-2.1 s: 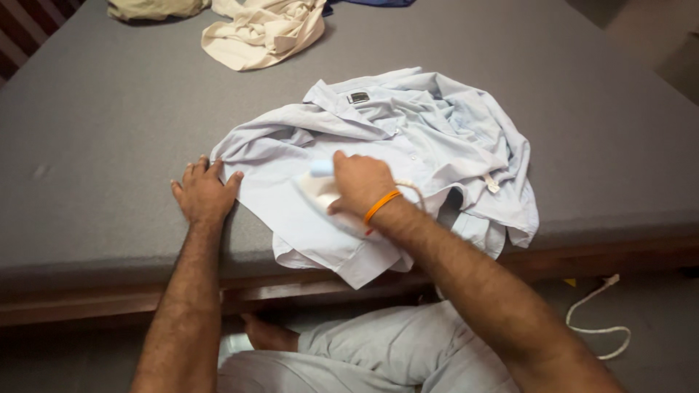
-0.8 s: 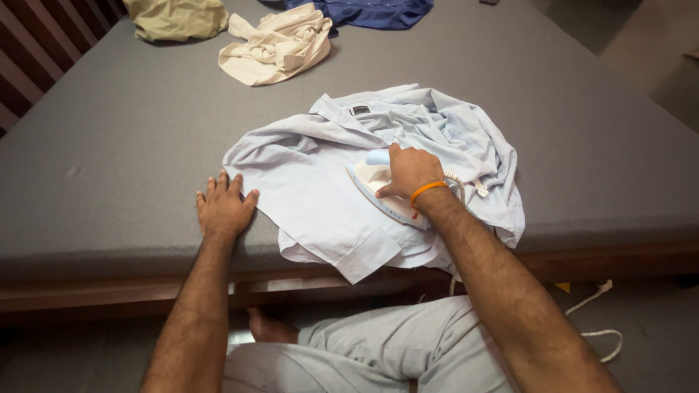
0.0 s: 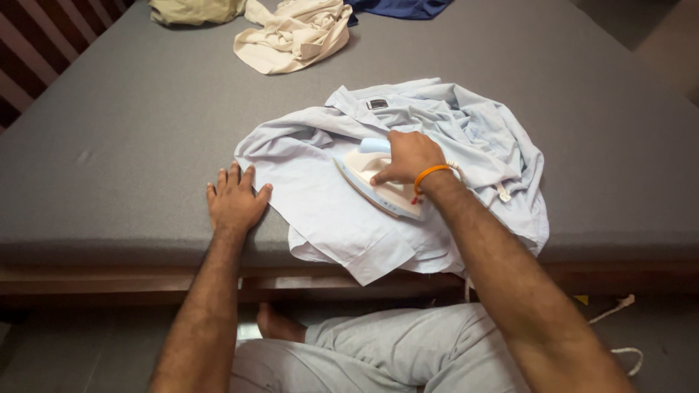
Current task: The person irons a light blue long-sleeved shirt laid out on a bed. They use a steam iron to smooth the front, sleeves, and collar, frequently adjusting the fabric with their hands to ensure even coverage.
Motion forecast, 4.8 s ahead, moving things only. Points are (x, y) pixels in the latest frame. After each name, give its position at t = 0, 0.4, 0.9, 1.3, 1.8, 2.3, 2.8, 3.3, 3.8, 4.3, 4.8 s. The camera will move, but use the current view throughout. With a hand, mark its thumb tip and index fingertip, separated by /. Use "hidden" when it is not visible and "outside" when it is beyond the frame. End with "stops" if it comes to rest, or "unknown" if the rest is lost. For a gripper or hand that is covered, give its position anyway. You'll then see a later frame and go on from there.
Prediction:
white and blue iron: (375, 178) (335, 191) (411, 175) (370, 183) (410, 167) (386, 185) (362, 172) (364, 167) (500, 118) (638, 150) (637, 151)
left hand: (269, 188)/(248, 167) (267, 186)/(250, 166) (269, 189)/(251, 167) (272, 185)/(250, 167) (271, 189)/(247, 168) (272, 191)/(248, 169) (274, 195)/(249, 171) stops
right hand: (376, 184)/(394, 152) (340, 205)/(351, 164) (407, 182)/(429, 148) (369, 202)/(384, 161) (403, 176)/(426, 139) (386, 201)/(403, 163) (359, 183)/(376, 145) (359, 176)/(375, 140) (510, 123)/(520, 116) (629, 167)/(675, 161) (619, 175)/(652, 167)

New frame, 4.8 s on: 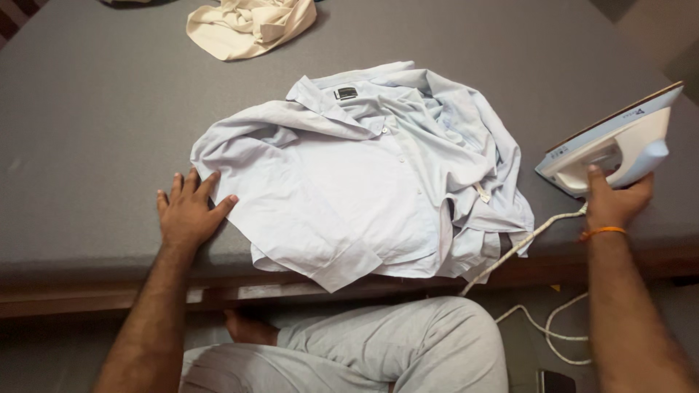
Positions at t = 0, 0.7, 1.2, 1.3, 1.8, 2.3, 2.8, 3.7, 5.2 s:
light blue long-sleeved shirt: (363, 175) (363, 175) (363, 175) (363, 175) (343, 174) (317, 192) (311, 189) (308, 170) (309, 178)
left hand: (237, 200)/(215, 173) (235, 201)/(213, 172) (235, 200)/(218, 175) (237, 198)/(220, 173) (179, 194)/(157, 166) (155, 198)/(138, 176) (164, 196)/(148, 174) (350, 105)/(352, 79) (342, 95)/(333, 69)
right hand: (592, 168)/(623, 161) (429, 242)/(451, 209) (351, 262)/(352, 247) (374, 241)/(380, 223) (387, 224)/(376, 214) (460, 173)/(481, 148) (401, 170)/(381, 164) (355, 221)/(365, 192) (362, 240)/(372, 229)

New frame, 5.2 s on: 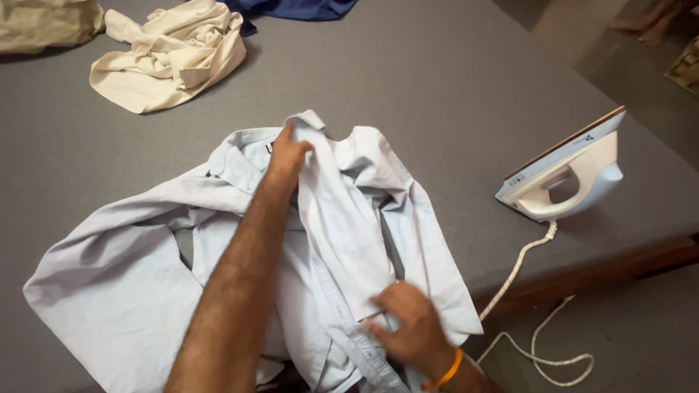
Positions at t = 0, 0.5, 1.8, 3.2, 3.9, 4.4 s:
light blue long-sleeved shirt: (289, 251) (288, 252) (300, 249) (280, 238) (287, 252) (285, 267)
left hand: (309, 147)/(294, 119) (290, 171)/(254, 141) (303, 180)/(296, 171) (203, 230)/(176, 201) (214, 263)/(194, 237) (194, 354)/(190, 314)
right hand: (363, 320)/(371, 302) (443, 172)/(449, 171) (373, 241)/(383, 205) (312, 236)/(315, 192) (370, 214)/(374, 189) (386, 255)/(386, 222)

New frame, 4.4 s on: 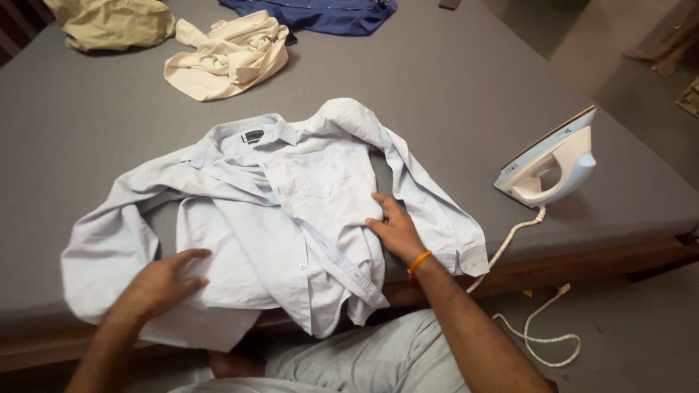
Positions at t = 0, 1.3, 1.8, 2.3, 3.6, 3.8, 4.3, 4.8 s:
light blue long-sleeved shirt: (284, 213) (290, 224) (290, 221) (282, 212) (275, 214) (275, 217) (277, 220) (286, 227)
left hand: (209, 280)/(209, 253) (314, 317)/(322, 312) (296, 223)/(291, 193) (279, 154)/(272, 138) (275, 154)/(255, 121) (273, 157)/(252, 119) (278, 141)/(270, 122) (294, 189)/(276, 166)
right hand: (367, 221)/(371, 196) (399, 243)/(407, 222) (378, 213)/(388, 193) (365, 201)/(376, 184) (353, 137)/(362, 116) (362, 135)/(373, 120) (358, 145)/(376, 126) (363, 167)/(375, 142)

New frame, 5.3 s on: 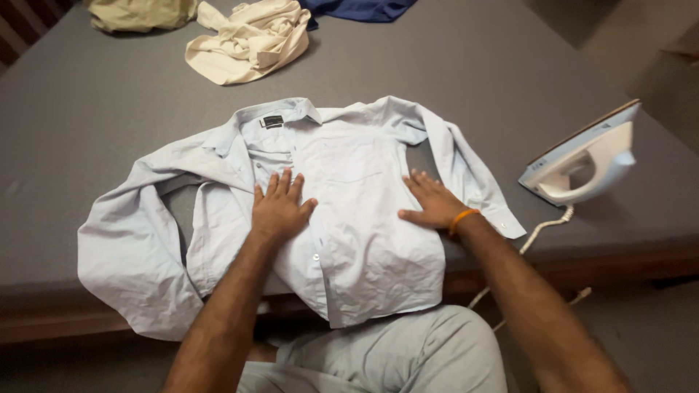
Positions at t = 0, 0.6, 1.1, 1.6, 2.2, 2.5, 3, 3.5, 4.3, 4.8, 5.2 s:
white and blue iron: (581, 157) (579, 156) (447, 155) (355, 186) (349, 149) (353, 141) (348, 169) (334, 137) (388, 171) (358, 177) (354, 195)
left hand: (314, 202)/(298, 173) (320, 222)/(310, 206) (319, 231)/(305, 208) (318, 235)/(300, 198) (315, 236)/(302, 205) (315, 236)/(302, 204) (316, 232)/(301, 204) (314, 232)/(299, 201) (314, 225)/(299, 202) (311, 220)/(299, 209) (311, 222)/(298, 199)
right hand: (399, 215)/(405, 176) (583, 161)/(624, 150) (449, 170)/(466, 137) (357, 203)/(364, 160) (347, 160)/(362, 123) (348, 152)/(365, 118) (352, 181)/(361, 146) (327, 143)/(344, 112) (381, 176)/(395, 149) (357, 184)/(370, 156) (357, 205)/(367, 173)

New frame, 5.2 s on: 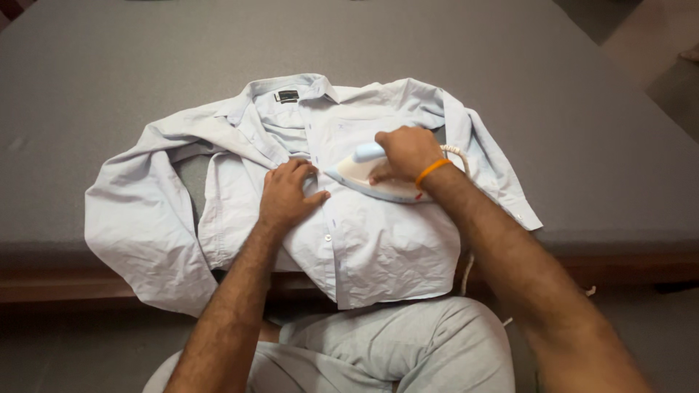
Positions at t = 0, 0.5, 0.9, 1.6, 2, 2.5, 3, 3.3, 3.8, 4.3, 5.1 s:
white and blue iron: (371, 174) (389, 195) (389, 165) (383, 191) (388, 153) (386, 187) (387, 171) (383, 166) (390, 206) (411, 156) (394, 188)
left hand: (326, 197)/(315, 173) (323, 188)/(317, 168) (321, 189)/(316, 167) (320, 187)/(314, 168) (318, 190)/(313, 170) (317, 185)/(313, 166) stops
right hand: (374, 183)/(386, 152) (390, 205)/(406, 172) (386, 171)/(402, 142) (389, 209)/(401, 168) (384, 164)/(403, 128) (393, 201)/(404, 162) (386, 183)/(403, 148) (384, 178)/(400, 144) (392, 217)/(406, 182) (404, 160)/(427, 133) (394, 199)/(412, 168)

